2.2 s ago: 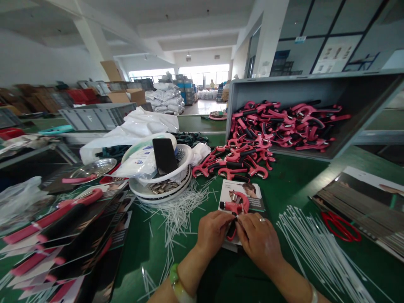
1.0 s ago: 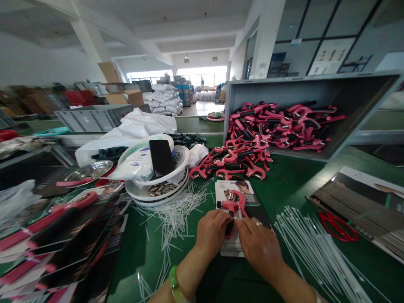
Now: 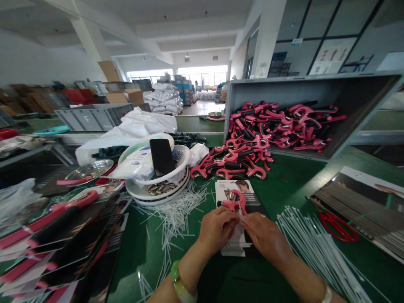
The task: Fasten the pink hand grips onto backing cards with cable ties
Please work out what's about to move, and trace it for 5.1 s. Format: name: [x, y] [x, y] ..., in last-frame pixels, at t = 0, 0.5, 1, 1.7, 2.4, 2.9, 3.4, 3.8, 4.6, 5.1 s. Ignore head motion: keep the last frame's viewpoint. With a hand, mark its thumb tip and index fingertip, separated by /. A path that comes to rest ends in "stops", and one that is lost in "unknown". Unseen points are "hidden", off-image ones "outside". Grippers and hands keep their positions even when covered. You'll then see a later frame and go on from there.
pink and black hand grip: [234, 207] [235, 210] [234, 209] [237, 209] [240, 211] [244, 212] [245, 215] [245, 214] stops
printed backing card: [240, 210] [238, 211] [240, 211] [242, 212] [246, 217] stops
red scissors: [335, 225] [335, 225] [335, 225] [335, 225] [335, 225] [328, 222] [299, 223] [271, 224] [264, 217] [262, 221]
left hand: [234, 221]/[240, 220] [234, 230]/[232, 216] [222, 218]/[219, 214] [229, 216]/[224, 212] [229, 215]/[227, 210] [238, 210]/[237, 216] [238, 216]/[237, 222] [236, 216]/[236, 223] [240, 215]/[240, 222] [240, 215]/[238, 222]
right hand: [246, 222]/[240, 219] [251, 218]/[247, 220] [234, 224]/[232, 230] [237, 221]/[235, 226] [269, 220]/[266, 216] [330, 218]/[325, 221] unknown

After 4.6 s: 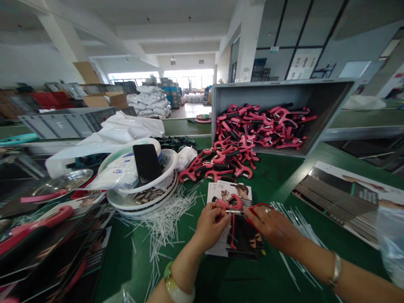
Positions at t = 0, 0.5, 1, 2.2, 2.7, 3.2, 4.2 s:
pink and black hand grip: [230, 212] [230, 212] [227, 214] [221, 217] [147, 219] [32, 223] [32, 223]
printed backing card: [232, 217] [232, 217] [231, 218] [228, 222] [155, 225] [49, 229] [49, 229]
red scissors: [250, 215] [248, 219] [247, 227] [270, 201] [291, 205] [312, 210] [312, 210]
left hand: [228, 216]/[228, 222] [227, 215]/[227, 222] [215, 219]/[210, 216] [212, 222]/[210, 218] unknown
right hand: [261, 218]/[244, 210] [253, 219]/[244, 214] [249, 242]/[245, 229] [261, 206]/[257, 199] unknown

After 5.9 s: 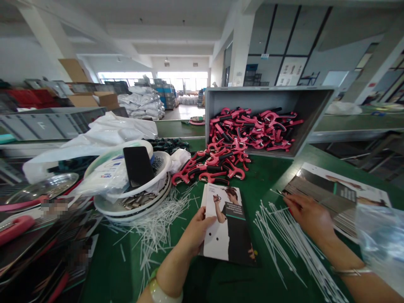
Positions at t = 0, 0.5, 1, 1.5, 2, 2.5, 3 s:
printed backing card: [226, 224] [231, 222] [219, 212] [226, 220] [232, 226] [238, 221] [226, 221]
white cable tie: [284, 195] [255, 207] [248, 209] [247, 217] [249, 234] hidden hidden
left hand: [218, 218]/[215, 207] [228, 220]/[219, 207] [219, 209]/[205, 198] [221, 212]/[212, 204] [231, 219]/[220, 206] [226, 220]/[225, 220] [211, 216]/[217, 217]
right hand: [287, 199]/[286, 198] [252, 202]/[257, 206] [244, 205]/[251, 209] [233, 211]/[237, 218] [242, 226]/[236, 229] [259, 207]/[255, 205] [224, 201]/[221, 200]

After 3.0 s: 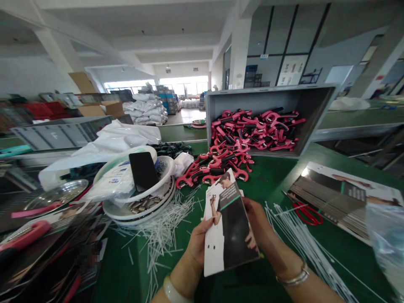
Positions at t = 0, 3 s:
left hand: [216, 218]/[222, 219] [216, 214]/[208, 200]
right hand: [228, 204]/[224, 203] [270, 215]/[274, 220]

